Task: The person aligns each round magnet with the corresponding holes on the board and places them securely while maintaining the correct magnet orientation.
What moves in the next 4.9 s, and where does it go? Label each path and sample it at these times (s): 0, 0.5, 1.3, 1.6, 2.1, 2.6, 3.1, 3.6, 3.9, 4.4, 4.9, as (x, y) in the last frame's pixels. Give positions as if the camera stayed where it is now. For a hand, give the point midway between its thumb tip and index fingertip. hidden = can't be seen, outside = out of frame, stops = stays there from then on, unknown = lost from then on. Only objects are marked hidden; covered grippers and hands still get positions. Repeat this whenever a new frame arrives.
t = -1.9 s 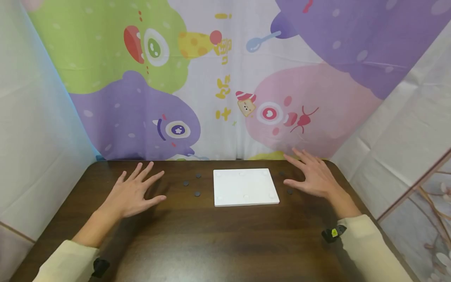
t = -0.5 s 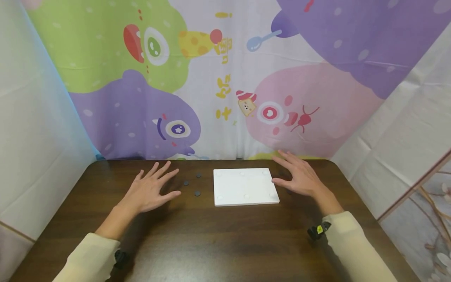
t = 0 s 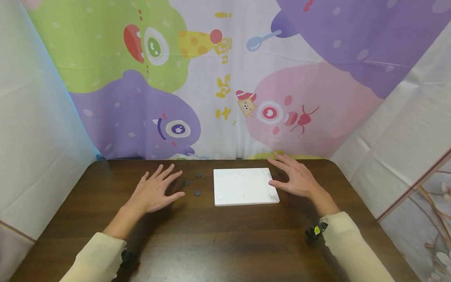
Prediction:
left hand: (183, 180) (186, 181) (191, 185) (193, 187) (194, 190) (196, 190) (197, 190) (198, 190) stops
right hand: (265, 169) (262, 171) (260, 174) (260, 176) (259, 179) (258, 182) stops

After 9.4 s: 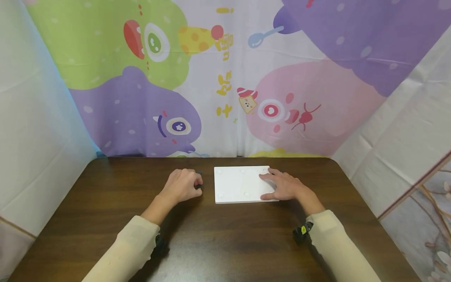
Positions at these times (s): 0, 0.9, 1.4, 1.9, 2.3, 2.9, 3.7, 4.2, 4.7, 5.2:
round black magnet: (198, 186) (204, 186) (210, 185) (215, 185) (218, 187) (220, 189) (220, 191) (221, 193) stops
left hand: (198, 186) (204, 185) (209, 185) (214, 185) (217, 186) (219, 188) (218, 191) stops

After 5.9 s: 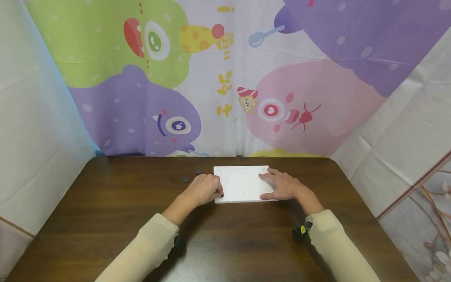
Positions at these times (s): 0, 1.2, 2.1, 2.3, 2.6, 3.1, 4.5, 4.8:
left hand: (219, 193) (219, 187) (209, 184) (207, 184) (204, 183) (199, 181) (189, 176) (189, 176)

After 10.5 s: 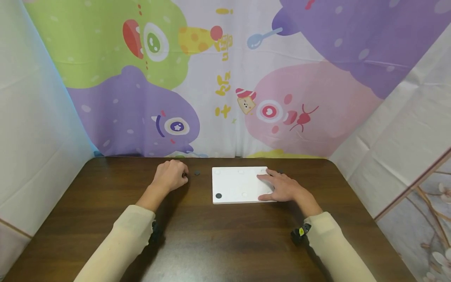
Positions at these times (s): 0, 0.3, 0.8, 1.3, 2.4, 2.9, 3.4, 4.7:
round black magnet: (185, 175) (187, 174) (190, 174) (194, 172) (204, 170) (208, 169) (212, 168) (218, 169)
left hand: (185, 173) (186, 173) (190, 173) (192, 173) (199, 172) (204, 171) (209, 169) (216, 167)

